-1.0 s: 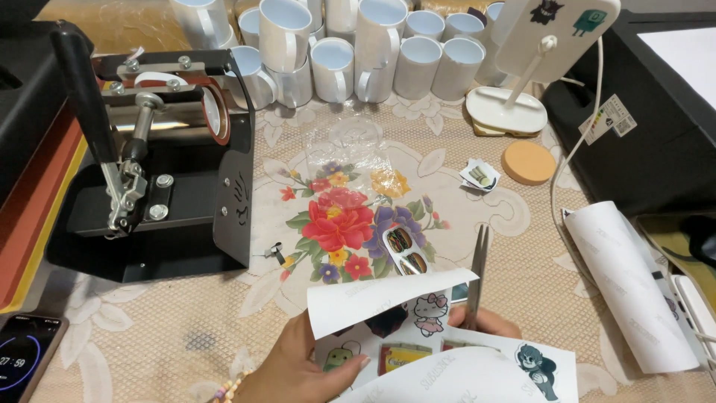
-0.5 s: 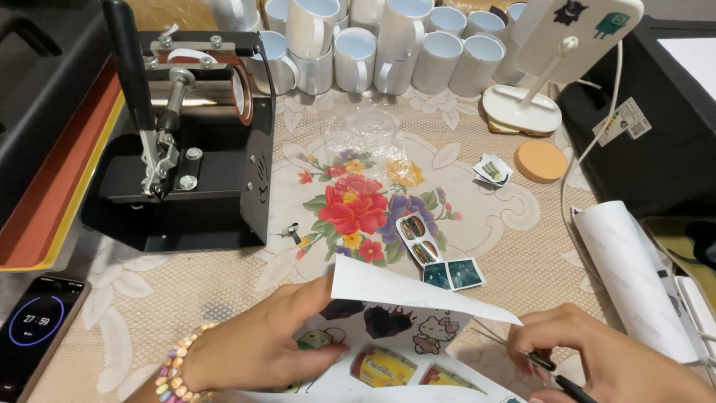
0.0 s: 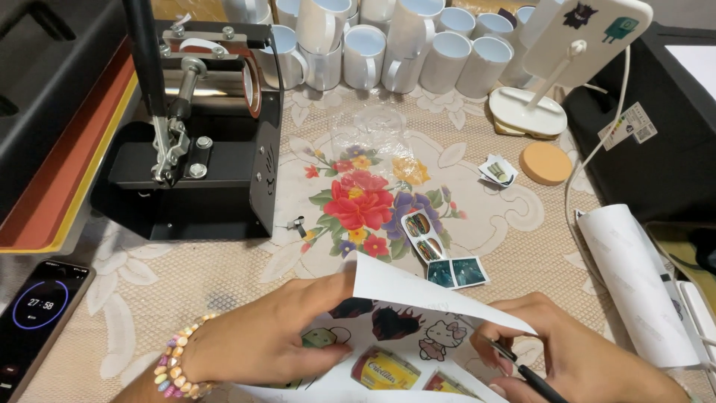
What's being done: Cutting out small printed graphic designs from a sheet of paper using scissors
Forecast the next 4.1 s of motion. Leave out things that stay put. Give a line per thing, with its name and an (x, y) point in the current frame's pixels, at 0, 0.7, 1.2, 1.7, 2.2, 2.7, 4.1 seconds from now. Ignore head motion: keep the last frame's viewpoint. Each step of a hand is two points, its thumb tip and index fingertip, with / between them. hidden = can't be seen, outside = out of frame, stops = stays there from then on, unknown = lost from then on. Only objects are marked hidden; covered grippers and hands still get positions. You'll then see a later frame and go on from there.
black-handled scissors: (509, 356) (500, 353) (497, 355) (495, 353) (493, 348) (499, 351) (499, 364)
left hand: (350, 351)/(384, 270) (345, 351)/(385, 281) (345, 352)/(389, 293) (344, 352)/(384, 293) (346, 348)/(387, 290) (348, 350)/(394, 290) (350, 355)/(399, 294)
right hand: (482, 375)/(505, 369) (471, 377)/(499, 371) (468, 376)/(491, 367) (466, 370)/(487, 367) (465, 370)/(481, 364) (471, 371)/(498, 365) (479, 386)/(505, 383)

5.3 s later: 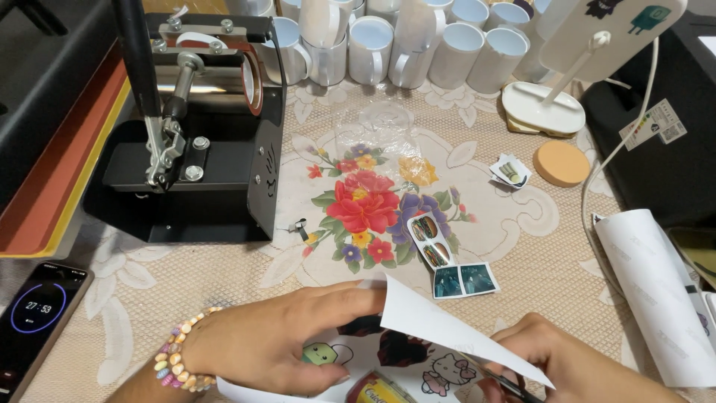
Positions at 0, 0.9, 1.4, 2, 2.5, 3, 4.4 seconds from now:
white paper sheet with printed cartoon designs: (395, 358) (398, 363) (399, 356) (400, 361) (400, 364) (405, 367) (408, 364)
black-handled scissors: (503, 382) (502, 383) (500, 378) (483, 376) (482, 379) (476, 378) (472, 374)
left hand: (346, 370)/(397, 307) (350, 379)/(397, 314) (378, 338)/(412, 295) (385, 352)/(416, 299) (384, 356)/(419, 305) (389, 361)/(422, 309) (391, 357)/(423, 302)
right hand: outside (516, 392)/(520, 387) (478, 385)/(530, 380) (510, 391)/(481, 395) (497, 384)/(491, 389) (507, 392)/(493, 402) (492, 382)/(490, 378)

